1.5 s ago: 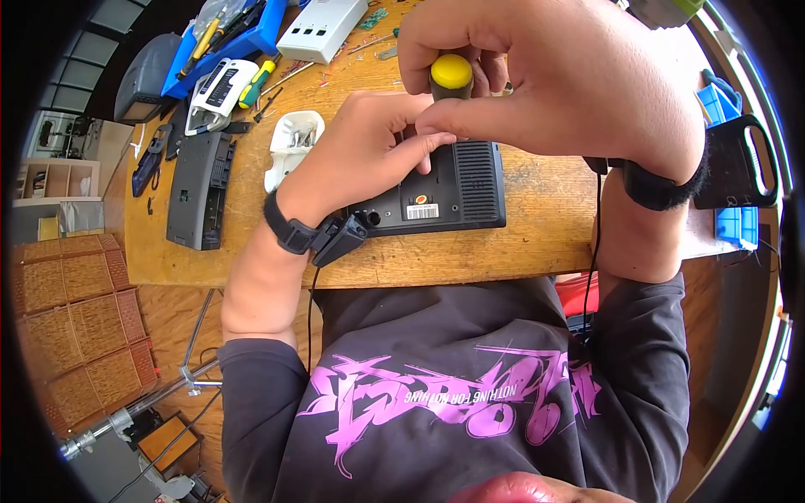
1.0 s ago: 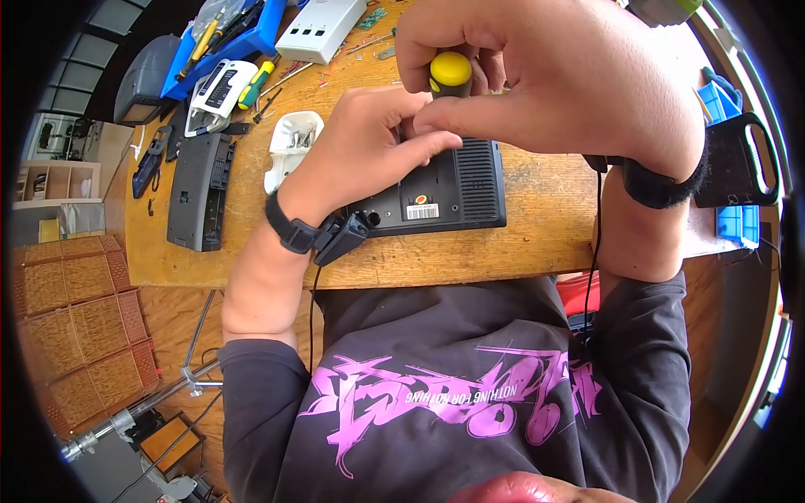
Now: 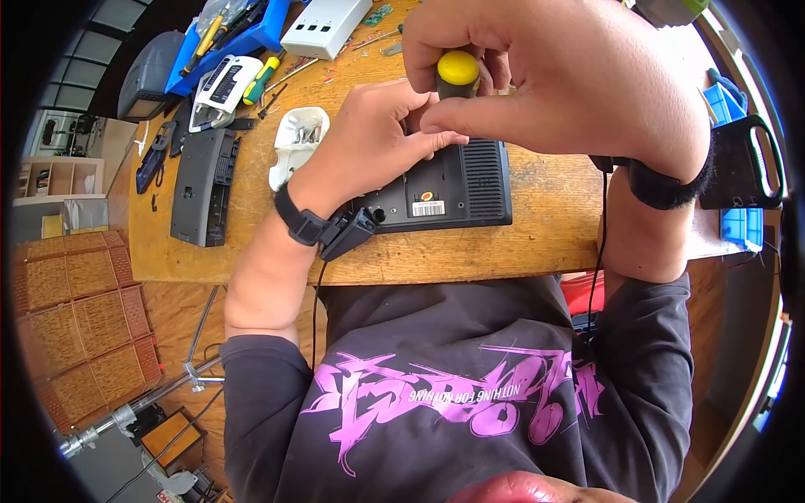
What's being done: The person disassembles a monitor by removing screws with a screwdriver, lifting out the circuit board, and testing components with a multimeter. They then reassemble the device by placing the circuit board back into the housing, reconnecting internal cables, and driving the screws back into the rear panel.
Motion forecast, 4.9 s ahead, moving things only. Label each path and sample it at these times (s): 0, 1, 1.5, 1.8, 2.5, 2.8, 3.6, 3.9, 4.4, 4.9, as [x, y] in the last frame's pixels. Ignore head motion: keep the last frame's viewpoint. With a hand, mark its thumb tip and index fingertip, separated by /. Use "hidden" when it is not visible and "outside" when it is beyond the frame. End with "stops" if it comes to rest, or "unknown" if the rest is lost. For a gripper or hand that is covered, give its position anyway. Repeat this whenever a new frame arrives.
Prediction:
green and yellow screwdriver: [457, 88] [451, 87] [443, 88] [446, 83] [448, 86] [452, 87] [484, 123] [484, 126] [484, 127] [474, 125]
left hand: [450, 133]/[439, 131] [453, 136]/[441, 137] [452, 136]/[447, 133] [454, 134]/[455, 130] [452, 142]/[455, 127] [450, 143]/[455, 129] [470, 185]/[463, 182] [464, 184]/[460, 180] [466, 187]/[467, 165] [455, 182]/[463, 165]
right hand: [449, 112]/[485, 85] [443, 122]/[464, 86] [434, 120]/[449, 88] [435, 113]/[456, 80] [445, 112]/[455, 89] [442, 105]/[453, 78] [465, 110]/[481, 83] [466, 113]/[478, 87] [469, 119]/[477, 89] [464, 119]/[469, 86]

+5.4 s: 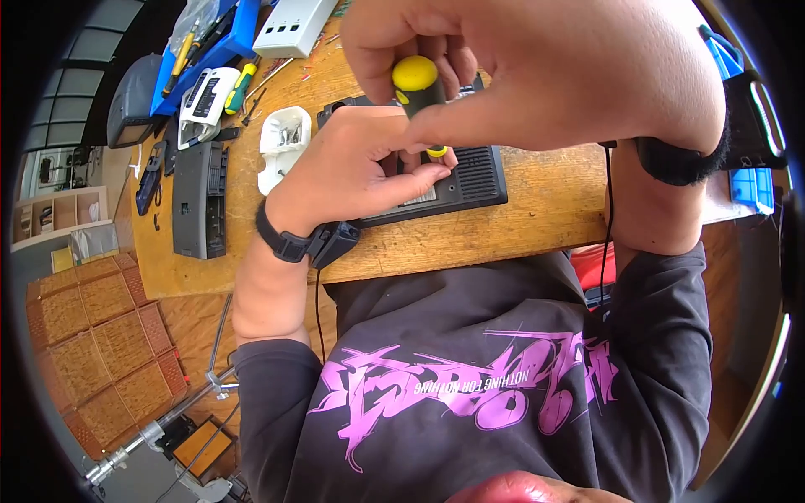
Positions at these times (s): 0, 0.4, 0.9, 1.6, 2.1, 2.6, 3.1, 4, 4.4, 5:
green and yellow screwdriver: [428, 113] [413, 122] [412, 101] [498, 22] [489, 32] [478, 43] [474, 49] [468, 56] [466, 59] [461, 65]
left hand: [430, 169]/[438, 154] [429, 170]/[427, 161] [424, 168]/[420, 156] [260, 125]/[258, 117] [269, 133]/[274, 122] [274, 129]/[279, 121] [262, 143]/[264, 137] [270, 137]/[268, 128] [273, 137]/[268, 135] [273, 139]/[273, 137]
right hand: [414, 103]/[411, 66] [447, 126]/[405, 92] [407, 120]/[383, 65] outside outside outside [492, 2]/[464, 3] [484, 10]/[459, 10] [481, 13]/[458, 13] [474, 18]/[454, 17]

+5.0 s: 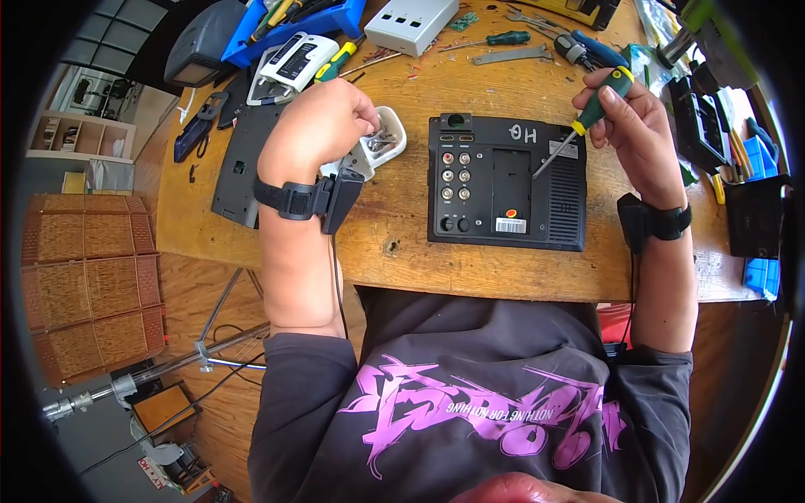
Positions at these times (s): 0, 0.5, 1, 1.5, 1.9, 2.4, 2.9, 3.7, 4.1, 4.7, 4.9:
green and yellow screwdriver: [582, 123] [580, 126] [580, 129] [580, 130] [582, 129] [608, 104] [610, 105] [611, 107] [610, 110] [596, 121] [599, 119]
small silver screw: hidden hidden hidden hidden hidden [518, 156] [560, 227] [557, 235] [549, 284] stops
left hand: [369, 127]/[366, 124] [362, 135]/[361, 135] [361, 139]/[359, 139] [381, 132]/[378, 130] [383, 122]/[373, 119] [497, 152]/[498, 142] [540, 216]/[579, 198] [534, 226]/[567, 224] [536, 213]/[563, 218] [520, 305]/[538, 305] [530, 304]/[552, 299]
right hand: [608, 90]/[585, 79] [603, 96]/[582, 81] [603, 95]/[579, 81] [603, 97]/[579, 84] [604, 96]/[579, 84] [632, 66]/[611, 70] [638, 69]/[617, 71] [638, 72]/[613, 74] [636, 72]/[612, 74] [635, 77]/[610, 85] [632, 77]/[609, 89]

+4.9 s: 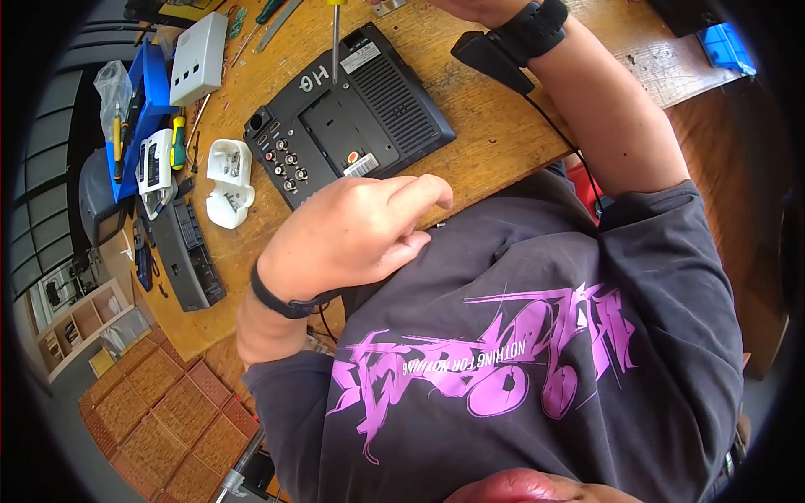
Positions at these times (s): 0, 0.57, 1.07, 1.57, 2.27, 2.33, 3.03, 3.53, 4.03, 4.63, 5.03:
small silver screw: [440, 225] [414, 182] [388, 142] [409, 169] [409, 169] [409, 169] [409, 169] [409, 169] [413, 182] [418, 197] [378, 153]
left hand: [430, 232]/[448, 213] [431, 234]/[440, 224] [362, 153]/[386, 127] [370, 151]/[382, 138] unknown

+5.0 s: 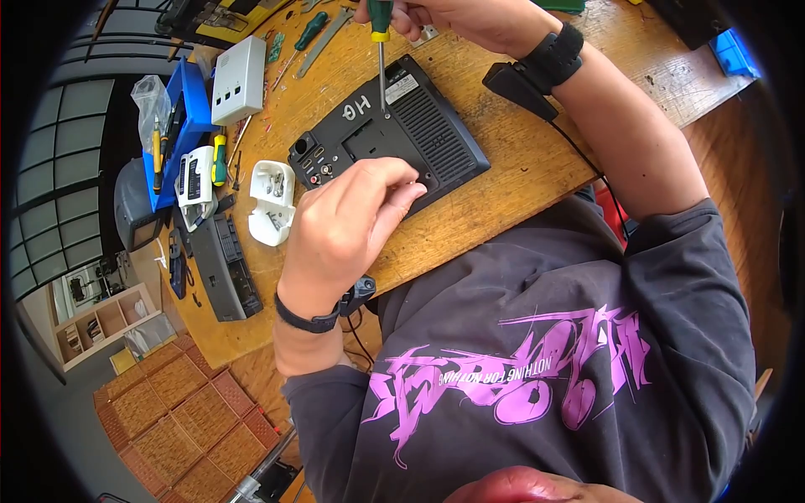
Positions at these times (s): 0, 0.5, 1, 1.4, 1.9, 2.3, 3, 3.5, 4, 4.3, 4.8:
green and yellow screwdriver: [380, 31] [381, 31] [380, 33] [380, 35] [381, 36] [379, 38] [379, 40] [379, 42] [388, 70] [392, 73] [397, 93]
left hand: [411, 189]/[402, 178] [412, 185]/[414, 169] [420, 182]/[429, 166] [419, 179]/[431, 163] [422, 179]/[436, 158] [416, 178]/[430, 161] [422, 179]/[430, 153] [419, 187]/[418, 169] stops
right hand: outside/[360, 5] outside/[360, 3] outside/[360, 6] outside/[359, 5] outside/[354, 5] outside/[352, 6] outside/[351, 9] outside/[350, 11] [348, 28]/[345, 39] [350, 37]/[346, 44] [361, 78]/[364, 76]

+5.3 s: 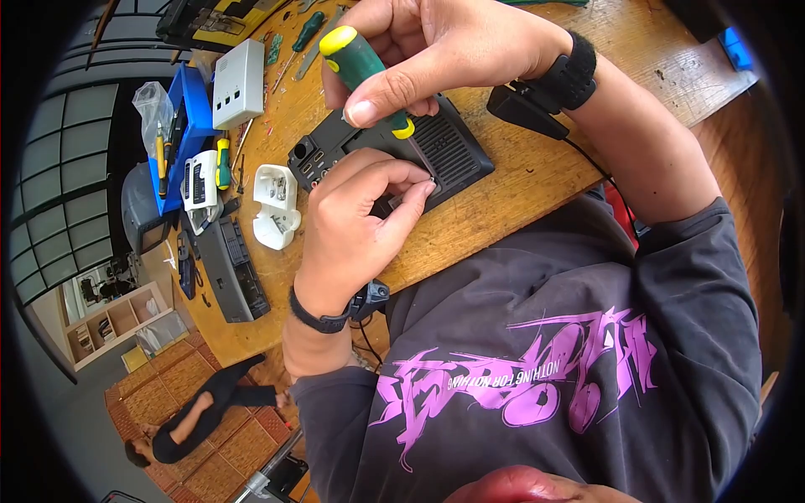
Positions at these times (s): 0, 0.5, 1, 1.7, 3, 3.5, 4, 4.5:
green and yellow screwdriver: [387, 108] [385, 102] [385, 106] [384, 115] [374, 158] [383, 155] [374, 152] [372, 150]
left hand: [417, 188]/[415, 179] [419, 187]/[414, 179] [418, 186]/[414, 178] [422, 187]/[414, 181] [410, 181]/[409, 167] [406, 174]/[401, 157] [418, 170]/[397, 149] [413, 168]/[394, 138]
right hand: [357, 115]/[348, 106] [355, 108]/[338, 98] [366, 121]/[336, 107] [375, 135]/[299, 127] [445, 183]/[348, 181] [397, 190]/[319, 169] [390, 198]/[317, 150] [375, 186]/[324, 146]

